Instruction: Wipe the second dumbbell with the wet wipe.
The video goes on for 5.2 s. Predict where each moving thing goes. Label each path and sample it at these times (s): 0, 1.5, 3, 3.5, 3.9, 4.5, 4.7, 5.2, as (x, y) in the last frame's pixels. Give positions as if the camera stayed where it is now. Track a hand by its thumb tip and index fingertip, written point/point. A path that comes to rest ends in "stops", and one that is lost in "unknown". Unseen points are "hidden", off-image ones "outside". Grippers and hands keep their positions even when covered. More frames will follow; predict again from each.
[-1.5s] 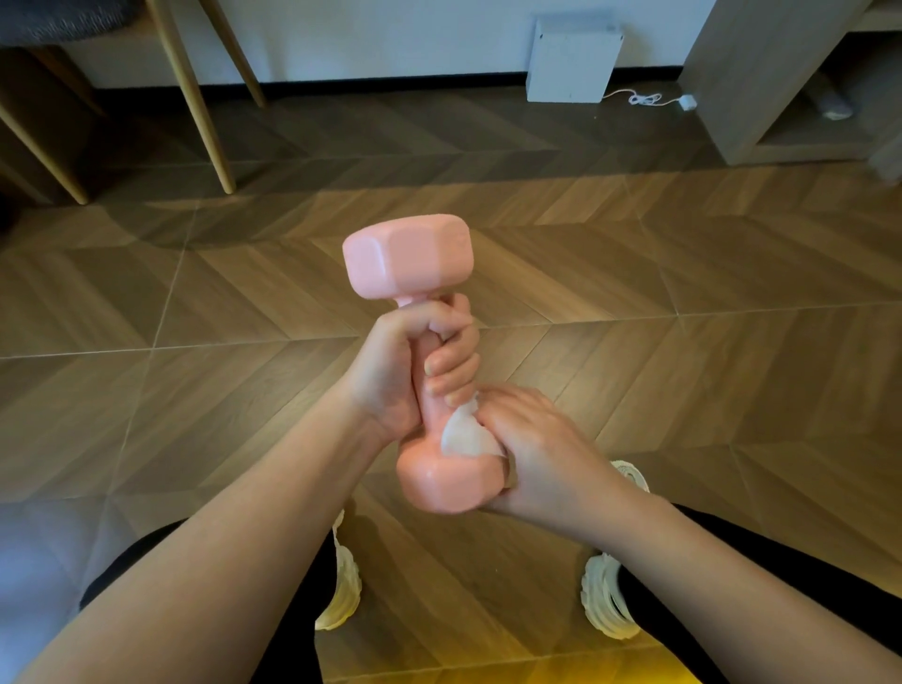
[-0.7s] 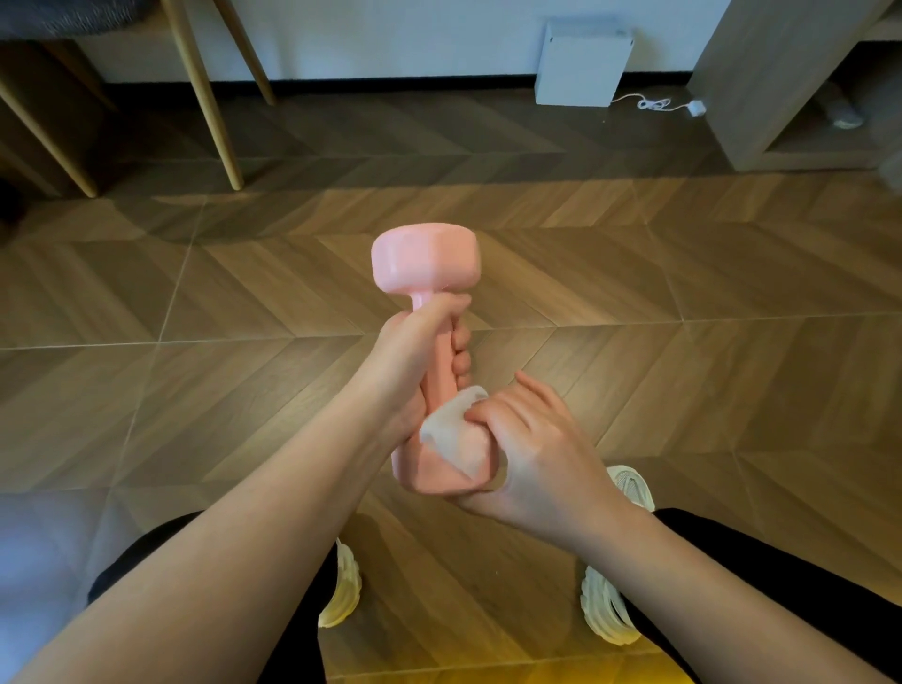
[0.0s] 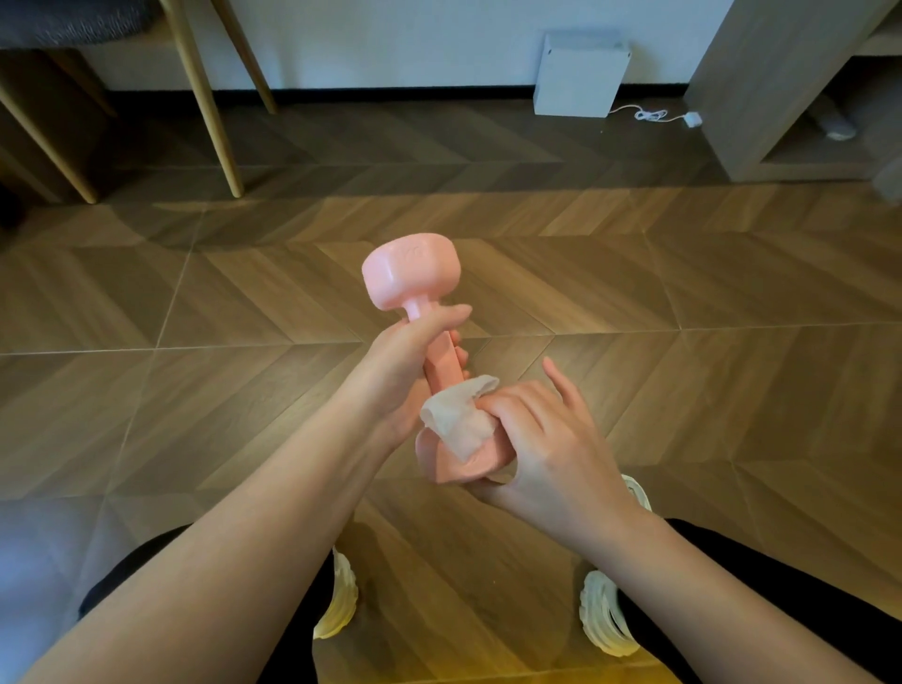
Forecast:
white wet wipe: (458, 410) (450, 395) (476, 396) (483, 403) (487, 391) (473, 399) (474, 399) (466, 414)
left hand: (473, 307)/(457, 327) (480, 298)/(464, 321) (476, 293)/(452, 317) (491, 309)/(468, 318) (482, 303)/(467, 321) (472, 288)/(452, 311) (465, 307)/(457, 315) (482, 312)/(462, 330)
right hand: (461, 469)/(483, 415) (448, 500)/(467, 424) (455, 482)/(475, 420) (450, 476)/(486, 417) (460, 468)/(488, 409) (465, 472)/(473, 407) (474, 480)/(473, 408) (475, 499)/(468, 434)

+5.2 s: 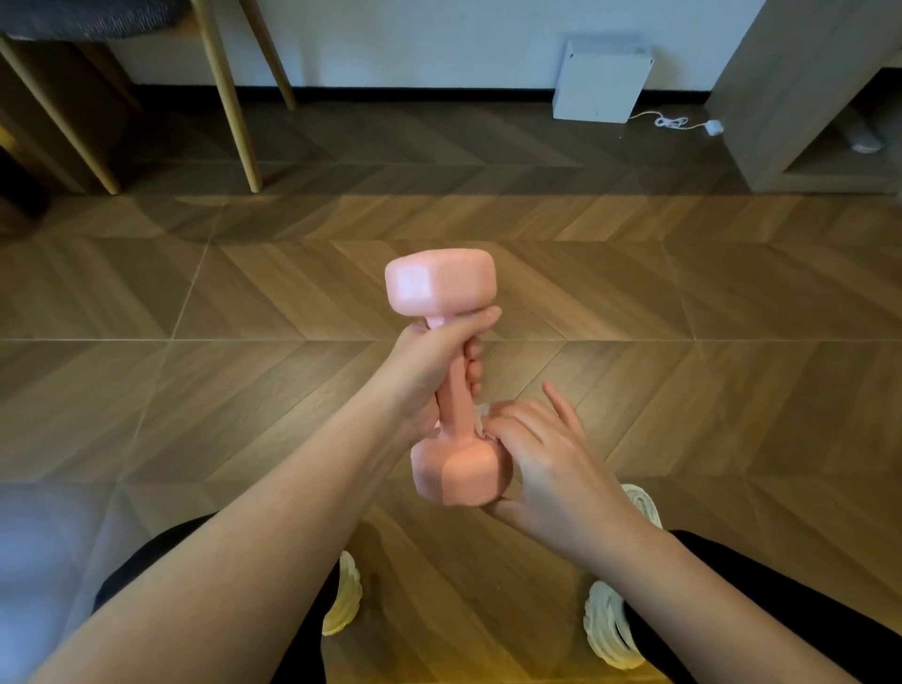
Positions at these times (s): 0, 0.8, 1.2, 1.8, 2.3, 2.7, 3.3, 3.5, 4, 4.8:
pink dumbbell: (451, 378) (453, 396) (471, 405) (476, 427) (477, 412) (475, 401) (476, 410) (467, 391) (471, 398) (465, 400)
white wet wipe: (481, 419) (549, 363) (561, 338) (535, 341) (568, 329) (588, 352) (568, 344) (584, 369) (588, 364) (569, 380)
left hand: (501, 317)/(482, 335) (518, 374)/(495, 361) (546, 394)/(524, 362) (572, 433)/(531, 390) (561, 412)/(538, 369) (553, 393)/(532, 358) (571, 425)/(533, 369) (551, 379)/(521, 346) (552, 388)/(531, 356) (551, 388)/(514, 361)
right hand: (487, 505)/(482, 439) (574, 389)/(554, 352) (595, 376)/(564, 340) (589, 366)/(545, 334) (608, 360)/(569, 329) (619, 376)/(584, 336) (611, 375)/(563, 339) (620, 384)/(584, 345) (611, 382)/(580, 343) (608, 399)/(574, 356)

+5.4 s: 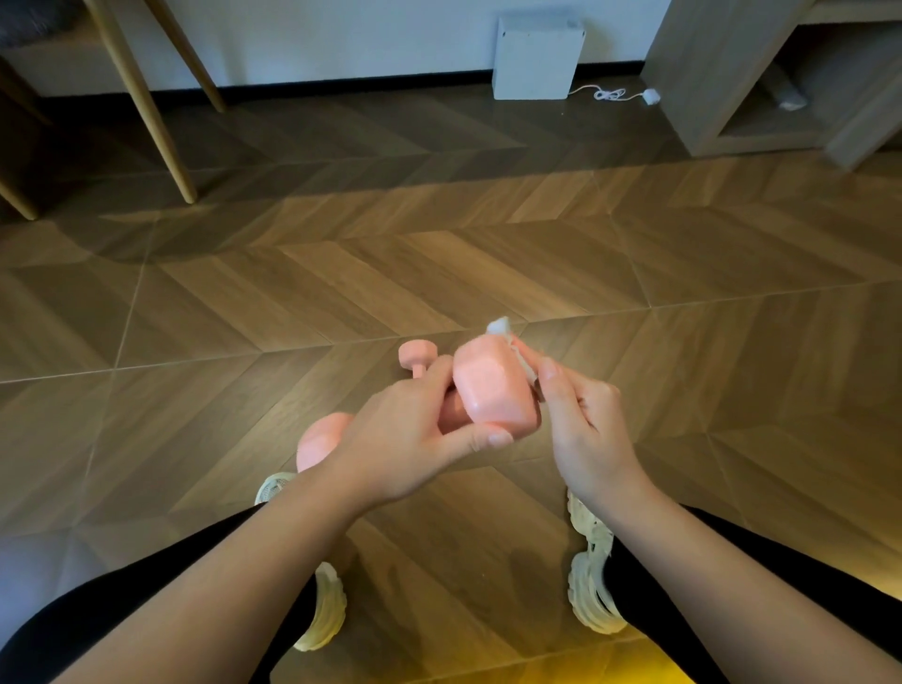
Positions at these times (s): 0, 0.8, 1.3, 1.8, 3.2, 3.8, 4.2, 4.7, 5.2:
pink dumbbell: (420, 420) (404, 409) (407, 413) (406, 415) (342, 351) (349, 344) (340, 339) (342, 352) (346, 351)
white wet wipe: (510, 346) (502, 371) (511, 364) (523, 397) (437, 391) (439, 403) (438, 409) (474, 378) (451, 380)
left hand: (509, 429)/(473, 376) (475, 378)/(459, 359) (483, 395)/(460, 352) (492, 473)/(453, 409) (356, 293)/(335, 326) (360, 288)/(335, 324) (347, 282)/(322, 312) (352, 295)/(329, 326) (356, 293)/(330, 325)
right hand: (545, 362)/(506, 334) (541, 381)/(508, 343) (543, 374)/(513, 339) (477, 443)/(472, 391) (440, 351)/(469, 315) (443, 362)/(403, 377) (424, 388)/(400, 370) (481, 338)/(487, 340) (478, 378)/(454, 381)

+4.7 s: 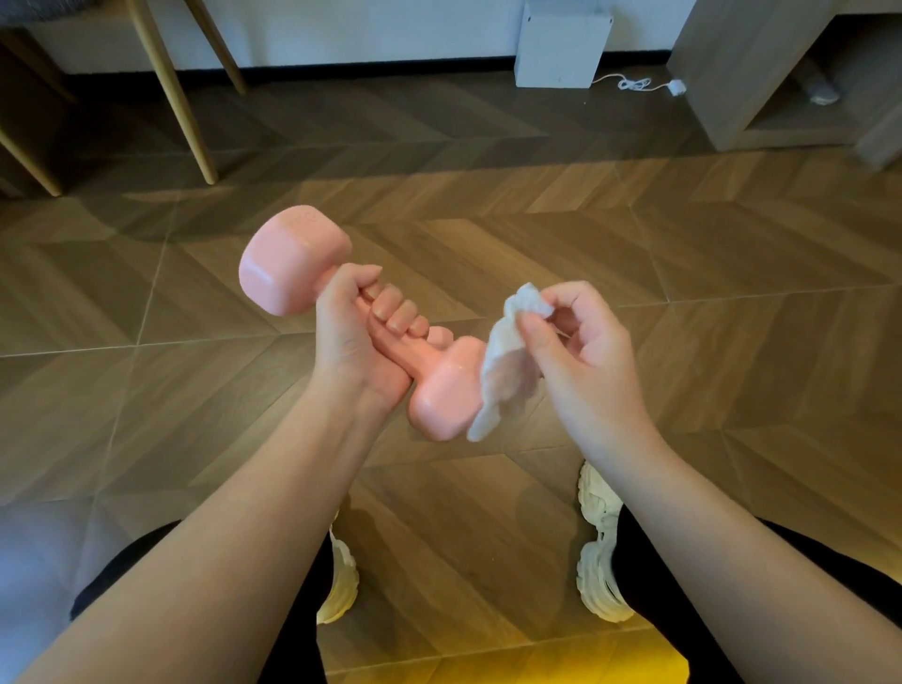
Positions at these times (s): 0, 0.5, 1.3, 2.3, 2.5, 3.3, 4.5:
white wet wipe: (507, 358) (485, 358) (472, 373) (490, 379) (487, 376) (461, 377) (464, 361)
left hand: (387, 273)/(366, 302) (390, 271)/(367, 301) (393, 260)/(371, 285) (405, 271)/(385, 299) (404, 268)/(386, 303) (371, 256)/(358, 286) (380, 256)/(367, 287)
right hand: (515, 319)/(523, 320) (511, 358)/(490, 359) (462, 347)/(433, 354) (483, 366)/(497, 362) (467, 370)/(444, 373) (466, 361)/(454, 330) (462, 353)/(445, 337)

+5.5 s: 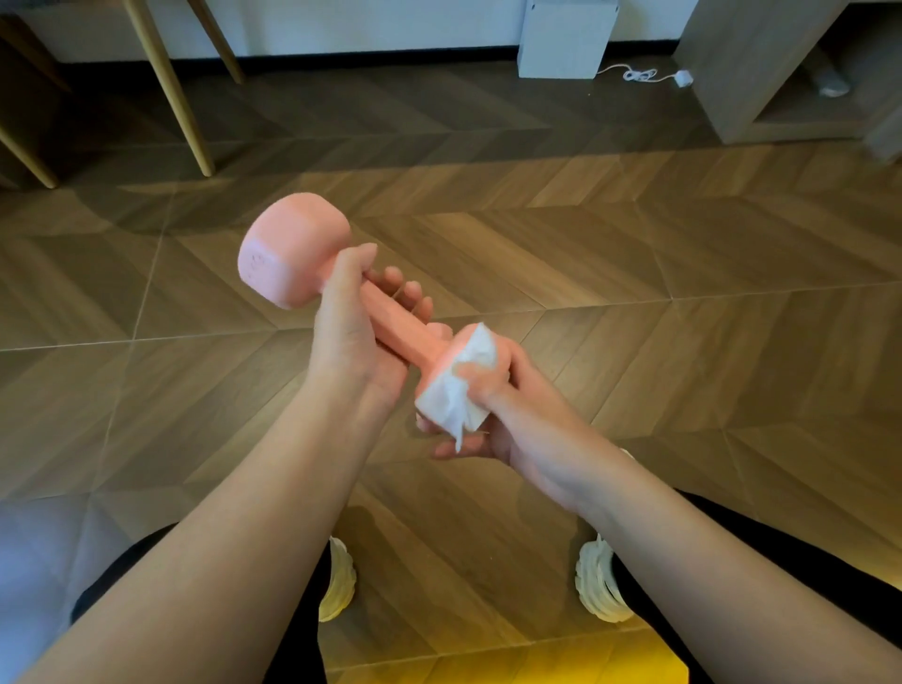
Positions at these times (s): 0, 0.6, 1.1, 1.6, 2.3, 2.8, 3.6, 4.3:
pink dumbbell: (381, 315) (362, 318) (376, 324) (378, 316) (376, 311) (370, 313) stops
white wet wipe: (459, 386) (470, 391) (474, 375) (468, 367) (472, 404) (478, 392) (471, 406) (471, 397)
left hand: (382, 249)/(374, 277) (359, 254)/(341, 286) (381, 259)/(361, 289) (384, 256)/(364, 287) (373, 241)/(365, 272) (370, 247)/(358, 281) (366, 246)/(349, 280) (362, 244)/(345, 279)
right hand: (453, 375)/(449, 343) (453, 373)/(437, 331) (464, 355)/(447, 345) (467, 349)/(443, 349) (464, 384)/(454, 330) (465, 371)/(452, 326) (454, 381)/(443, 333) (457, 364)/(451, 317)

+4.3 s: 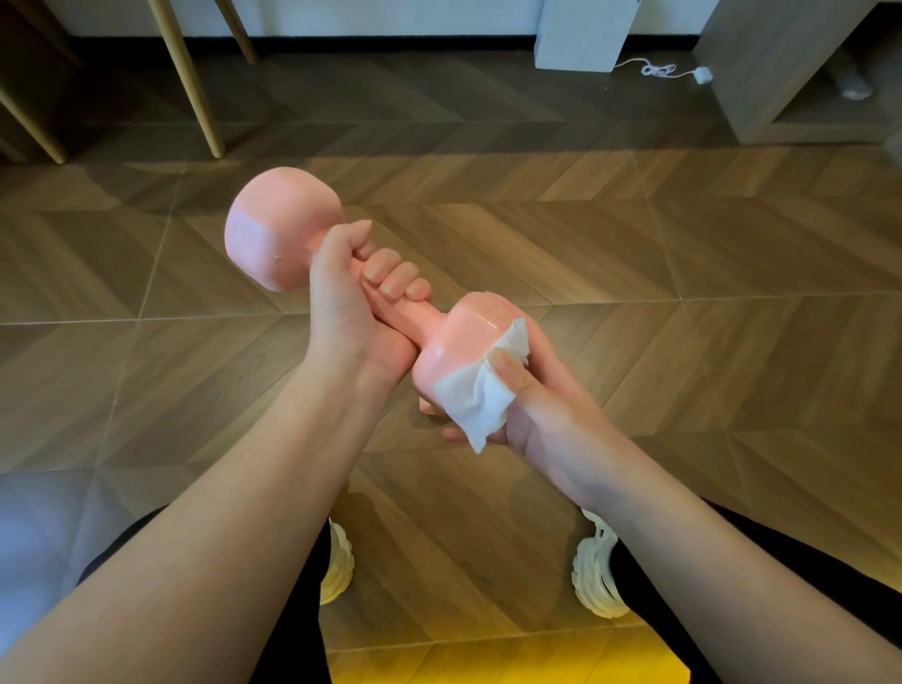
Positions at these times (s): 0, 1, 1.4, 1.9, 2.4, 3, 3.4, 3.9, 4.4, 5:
white wet wipe: (482, 386) (461, 383) (482, 366) (471, 384) (500, 349) (478, 345) (477, 359) (508, 355) (498, 367) (487, 347)
left hand: (377, 228)/(360, 262) (403, 236)/(385, 265) (392, 235)/(373, 258) (370, 230)/(352, 256) (384, 222)/(375, 254) (388, 239)/(369, 268) (374, 231)/(357, 258) (370, 225)/(352, 252) (389, 222)/(372, 249) (402, 233)/(381, 260)
right hand: (471, 351)/(464, 305) (455, 354)/(458, 328) (480, 343)/(463, 322) (471, 356)/(469, 305) (479, 332)/(456, 329) (467, 333)/(448, 329) (470, 337)/(456, 312) (483, 330)/(453, 332) (471, 345)/(441, 340) (486, 324)/(459, 334)

